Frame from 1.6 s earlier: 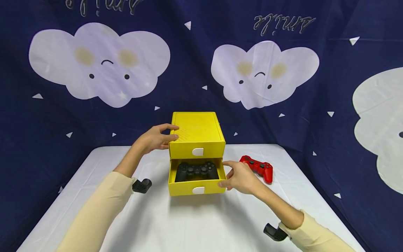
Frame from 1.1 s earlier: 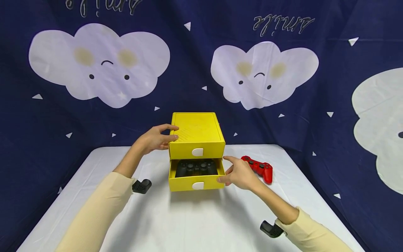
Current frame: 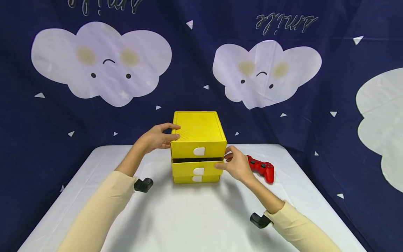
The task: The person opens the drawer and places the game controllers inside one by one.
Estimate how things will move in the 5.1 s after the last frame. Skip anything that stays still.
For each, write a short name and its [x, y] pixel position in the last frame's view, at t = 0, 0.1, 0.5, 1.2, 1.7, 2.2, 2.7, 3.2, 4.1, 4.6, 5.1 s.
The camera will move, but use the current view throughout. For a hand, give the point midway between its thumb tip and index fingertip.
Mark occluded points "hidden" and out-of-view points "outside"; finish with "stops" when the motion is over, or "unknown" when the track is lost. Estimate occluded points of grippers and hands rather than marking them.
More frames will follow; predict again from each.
yellow drawer with white handle: [196, 179] [196, 179] [196, 179] [196, 179] [196, 179] [196, 179] [196, 178] [196, 177] [197, 189] [197, 196] [198, 196]
right hand: [220, 160] [219, 159] [219, 159] [219, 158] [221, 166] [204, 180] [200, 179] [200, 178] [204, 199] [206, 210] [205, 211]

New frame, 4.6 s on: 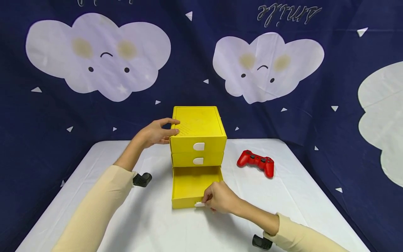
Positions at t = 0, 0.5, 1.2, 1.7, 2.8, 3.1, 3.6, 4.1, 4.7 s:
right hand: [206, 205] [205, 207] [228, 164] [251, 150] [263, 158] [263, 160] [262, 161] [262, 162] [267, 160]

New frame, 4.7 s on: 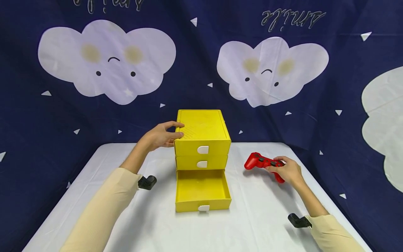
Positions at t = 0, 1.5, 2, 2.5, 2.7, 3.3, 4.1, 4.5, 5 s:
red game controller: [265, 164] [234, 175] [218, 177] [207, 180] [206, 181] [203, 184] stops
right hand: [271, 164] [237, 174] [223, 176] [212, 180] [209, 181] [206, 183] [206, 184] [206, 187] [209, 184]

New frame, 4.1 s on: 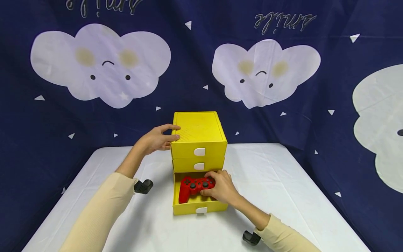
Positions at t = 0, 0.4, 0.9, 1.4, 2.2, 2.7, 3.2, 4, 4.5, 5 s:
yellow drawer with white handle: [200, 199] [200, 199] [200, 199] [200, 199] [199, 198] [199, 196] [199, 193] [198, 186] [198, 180] [198, 179]
red game controller: [199, 186] [199, 188] [199, 188] [199, 187] [199, 186] [198, 184] [198, 180] [197, 176] hidden hidden
right hand: [203, 186] [203, 188] [206, 185] [216, 192] [219, 191] [221, 189] [221, 181] [219, 177] [219, 172] [219, 172]

